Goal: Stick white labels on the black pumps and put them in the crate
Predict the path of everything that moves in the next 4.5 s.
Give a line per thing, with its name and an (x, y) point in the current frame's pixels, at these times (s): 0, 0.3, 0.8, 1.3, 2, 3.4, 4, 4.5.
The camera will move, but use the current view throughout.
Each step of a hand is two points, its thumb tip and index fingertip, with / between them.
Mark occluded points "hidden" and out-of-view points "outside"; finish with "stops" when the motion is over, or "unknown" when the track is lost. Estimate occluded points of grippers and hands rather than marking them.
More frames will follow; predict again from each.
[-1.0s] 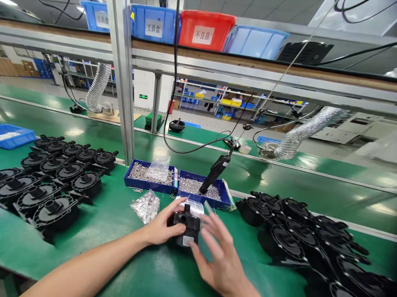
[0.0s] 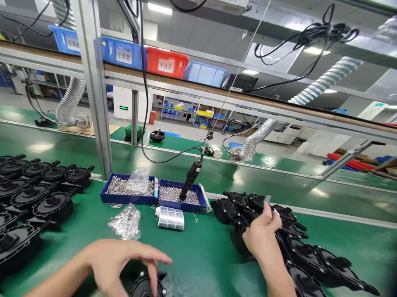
black pump: (149, 277) (137, 291) stops
black pump: (243, 238) (204, 259) (177, 255) (178, 255) (172, 233) (172, 234) (186, 283) (186, 283)
right hand: (250, 228)/(267, 204) (206, 249)/(219, 218) (190, 254)/(204, 214) (190, 245)/(202, 207) (182, 237)/(191, 216) (175, 241)/(190, 210) (226, 205)/(241, 195) (224, 202)/(237, 194)

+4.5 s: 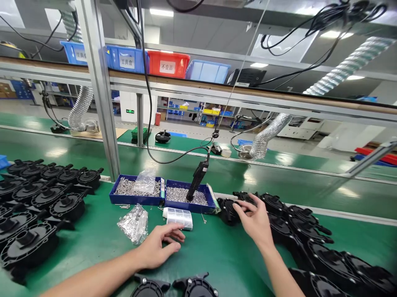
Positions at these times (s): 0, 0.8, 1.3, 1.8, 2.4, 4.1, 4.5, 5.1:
black pump: (198, 289) (198, 289) (198, 289) (198, 289) (198, 289) hidden outside hidden
black pump: (230, 211) (180, 236) (180, 229) (178, 228) (182, 232) hidden outside hidden
white label: hidden (195, 223) (182, 242) (182, 242) hidden hidden hidden hidden
left hand: (179, 247)/(185, 226) (180, 244)/(172, 210) (179, 239)/(171, 206) (179, 239)/(171, 206) (178, 241)/(175, 213) unknown
right hand: (234, 203)/(248, 194) (199, 225)/(199, 229) (186, 234)/(191, 249) (185, 235)/(190, 248) (181, 242)/(187, 213) unknown

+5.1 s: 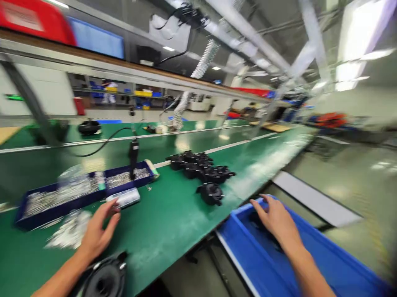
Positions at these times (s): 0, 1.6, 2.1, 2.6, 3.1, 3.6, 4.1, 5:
black pump: (211, 194) (211, 194) (142, 219) (120, 231) (121, 229) (113, 224) stops
white label: hidden hidden hidden hidden hidden (129, 212) (120, 231) (119, 232)
left hand: (117, 216)/(117, 202) (126, 226)/(134, 217) (106, 219)/(122, 206) (101, 221)/(118, 211) (108, 236)/(113, 197) (106, 232)/(119, 205) stops
right hand: (248, 207)/(254, 204) (222, 194)/(223, 184) (142, 214)/(136, 204) (123, 207)/(129, 211) (131, 203)/(135, 209) (130, 202)/(139, 211) (119, 222)/(134, 229) (122, 227)/(131, 231)

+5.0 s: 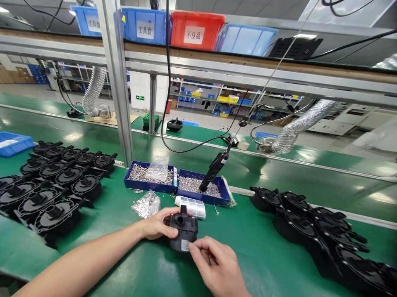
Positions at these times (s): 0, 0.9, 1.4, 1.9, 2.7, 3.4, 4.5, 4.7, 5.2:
roll of white labels: (191, 206) (191, 206) (191, 206) (191, 206) (187, 219) (185, 228) (192, 243) (193, 240) (184, 233)

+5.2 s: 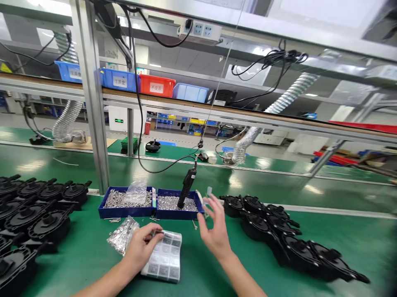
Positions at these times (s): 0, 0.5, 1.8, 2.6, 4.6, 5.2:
black pump: (233, 205) (229, 206) (171, 264) (171, 265) (144, 265) (144, 265)
black pump: (256, 226) (256, 226) (256, 226) (256, 226) (191, 281) (188, 287)
roll of white labels: (164, 255) (158, 226) stops
white label: hidden hidden (194, 223) hidden (205, 240) outside
white label: hidden hidden (172, 242) (173, 244) (190, 257) (191, 264)
left hand: (163, 234)/(164, 232) (148, 224)/(160, 220) (176, 278)/(175, 247) (176, 276)/(177, 247) outside/(191, 261) (188, 296)/(193, 271)
right hand: (203, 213)/(207, 198) (232, 195)/(241, 182) (185, 269)/(201, 234) (184, 272)/(192, 242) (215, 261)/(224, 238) (199, 285)/(207, 254)

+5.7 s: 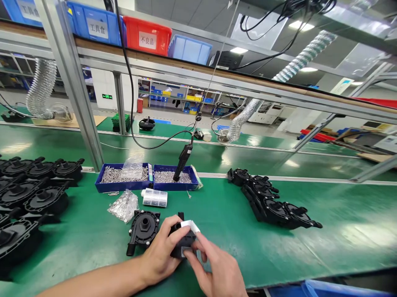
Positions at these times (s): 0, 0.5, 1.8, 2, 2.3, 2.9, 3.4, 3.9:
black pump: (182, 239) (186, 247) (179, 206) stops
black pump: (276, 213) (276, 213) (190, 255) (190, 255) (190, 255) (190, 254) (191, 256) (208, 218)
white label: (187, 224) (206, 268) (209, 259) (199, 273) (194, 272) (192, 270) (193, 271) hidden
left hand: (181, 246)/(188, 228) (194, 270)/(210, 274) (181, 263)/(184, 224) (183, 262)/(185, 224) (183, 261)/(185, 223) (186, 262)/(186, 225) (183, 264)/(188, 227) (197, 281)/(196, 244)
right hand: (195, 246)/(198, 224) (203, 263)/(207, 210) (214, 250)/(215, 263) (204, 264)/(208, 283) (197, 261)/(202, 282) (198, 269)/(198, 277) (198, 266)/(208, 237) (209, 232)/(220, 211)

